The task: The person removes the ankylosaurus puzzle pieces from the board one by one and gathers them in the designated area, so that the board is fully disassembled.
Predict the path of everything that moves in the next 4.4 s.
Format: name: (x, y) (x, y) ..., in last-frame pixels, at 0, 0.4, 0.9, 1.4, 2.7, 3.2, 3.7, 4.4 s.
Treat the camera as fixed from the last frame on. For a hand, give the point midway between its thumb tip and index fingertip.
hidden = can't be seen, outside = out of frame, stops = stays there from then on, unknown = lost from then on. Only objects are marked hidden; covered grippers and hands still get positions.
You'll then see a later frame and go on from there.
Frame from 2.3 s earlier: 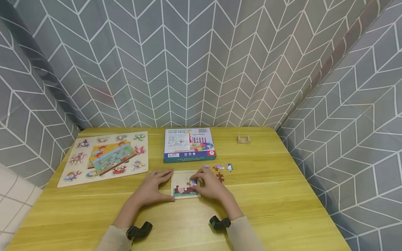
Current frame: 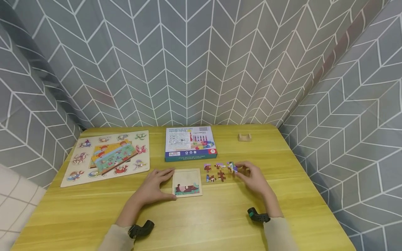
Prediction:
right hand: (233, 171) (234, 176) (233, 176) (233, 176) (178, 186) stops

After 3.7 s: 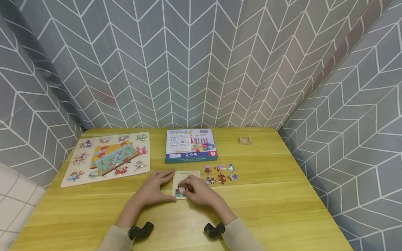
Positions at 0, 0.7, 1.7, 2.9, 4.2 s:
brown and teal corner jigsaw piece: (179, 192) (179, 192) (179, 192) (211, 191) (211, 193)
right hand: (178, 191) (178, 190) (176, 192) (211, 193) (210, 194)

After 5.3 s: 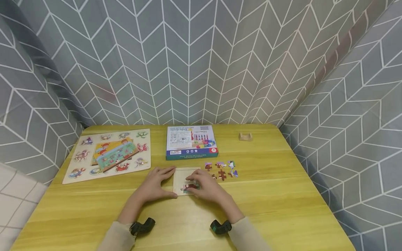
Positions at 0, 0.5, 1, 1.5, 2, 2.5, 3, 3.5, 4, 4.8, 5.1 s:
dark brown edge jigsaw piece: (189, 188) (189, 187) (190, 187) (190, 187) (189, 189) (189, 189) (193, 185) (224, 180) (224, 187) stops
right hand: (184, 186) (184, 190) (185, 190) (185, 189) (184, 191) (184, 191) (191, 185) (223, 182) (223, 188) stops

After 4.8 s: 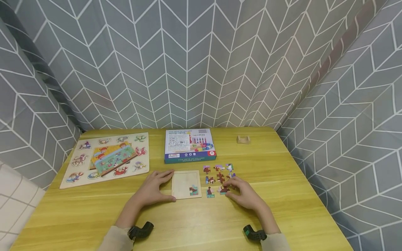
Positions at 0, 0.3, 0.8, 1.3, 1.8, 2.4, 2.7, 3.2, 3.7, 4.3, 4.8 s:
teal and white corner jigsaw piece: (194, 190) (194, 190) (194, 190) (194, 190) (195, 190) (194, 190) (194, 190) (193, 191) (202, 185) (235, 185) (235, 187)
right hand: (222, 191) (221, 191) (212, 182) (191, 187) (190, 193) (191, 192) (191, 192) (191, 192) (202, 184) (233, 187) (234, 188)

